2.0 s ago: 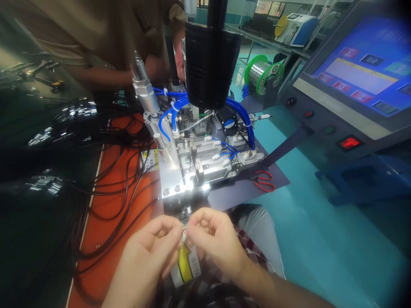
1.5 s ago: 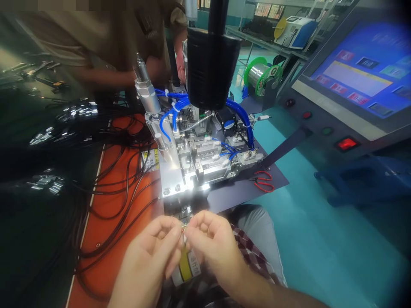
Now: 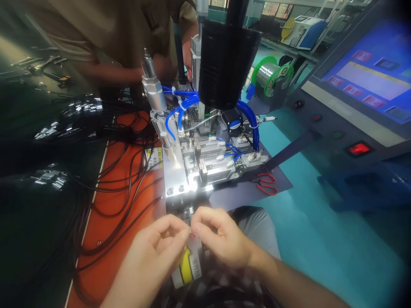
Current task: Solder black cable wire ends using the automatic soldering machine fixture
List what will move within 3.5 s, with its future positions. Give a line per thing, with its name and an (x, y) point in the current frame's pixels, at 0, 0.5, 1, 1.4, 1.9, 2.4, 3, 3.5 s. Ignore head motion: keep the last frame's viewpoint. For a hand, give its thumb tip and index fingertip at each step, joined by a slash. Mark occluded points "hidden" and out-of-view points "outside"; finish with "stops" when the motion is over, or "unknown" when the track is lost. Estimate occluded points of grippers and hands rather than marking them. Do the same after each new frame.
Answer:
short cable end with thin colored wires: (191, 234) (192, 219) (193, 213) stops
left hand: (195, 227)/(186, 244) (180, 229)/(190, 223) (176, 226)/(191, 211) (172, 229)/(189, 212) (172, 228)/(190, 212) (173, 228)/(187, 212) (171, 232)/(185, 213) (175, 229)/(186, 212)
right hand: (192, 227)/(200, 239) (193, 213)/(202, 223) (195, 206)/(200, 216) (195, 207)/(200, 217) (196, 207)/(201, 217) (196, 208)/(200, 217) (196, 207)/(199, 217) (193, 204)/(198, 212)

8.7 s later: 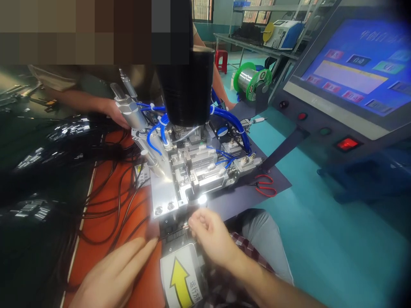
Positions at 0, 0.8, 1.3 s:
right hand: (186, 219)/(194, 229) (223, 224)/(222, 240) (228, 248)/(227, 259)

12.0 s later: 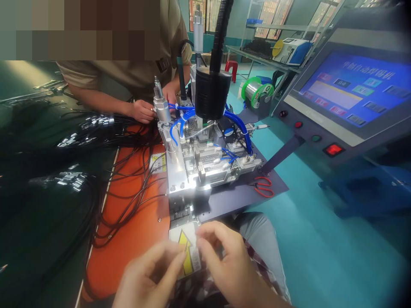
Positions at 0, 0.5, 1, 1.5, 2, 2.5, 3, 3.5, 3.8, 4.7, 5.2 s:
short cable end with thin colored wires: (187, 246) (188, 248) (185, 247) (190, 223) (190, 222) (188, 226) (190, 232) (195, 239) (193, 237) (196, 243) (190, 233)
left hand: (187, 257)/(186, 263) (185, 258)/(184, 271) (185, 253)/(183, 253) (191, 226)/(185, 229) (185, 220)/(186, 230) (187, 224)/(186, 238) (191, 227)/(187, 241) (197, 238)/(191, 254) (196, 234)/(189, 248) (197, 244)/(188, 255) (188, 227)/(185, 241)
right hand: (201, 241)/(194, 242) (199, 248)/(188, 252) (186, 248)/(190, 253) (196, 226)/(197, 235) (194, 223)/(193, 225) (189, 226)/(191, 229) (192, 229)/(195, 230) (193, 236)/(196, 239) (192, 233)/(192, 238) (197, 236)/(199, 240) (195, 231)/(198, 239)

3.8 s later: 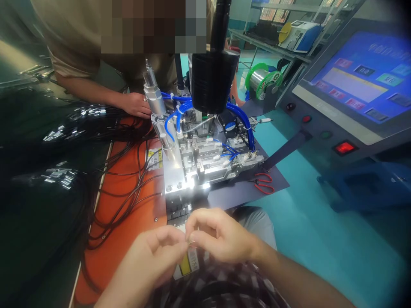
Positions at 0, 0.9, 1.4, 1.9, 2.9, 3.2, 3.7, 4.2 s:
left hand: (194, 239)/(186, 252) (195, 250)/(186, 259) (185, 233)/(182, 244) (186, 237)/(183, 248) (195, 242)/(190, 254) (195, 242)/(191, 249) (195, 243)/(188, 254) (198, 245)/(190, 255)
right hand: (190, 237)/(190, 243) (195, 241)/(196, 245) (193, 236)/(196, 245) (188, 241)/(195, 245) (196, 236)/(200, 244) (200, 237)/(201, 243) (195, 242)/(201, 243) (195, 239)/(199, 244)

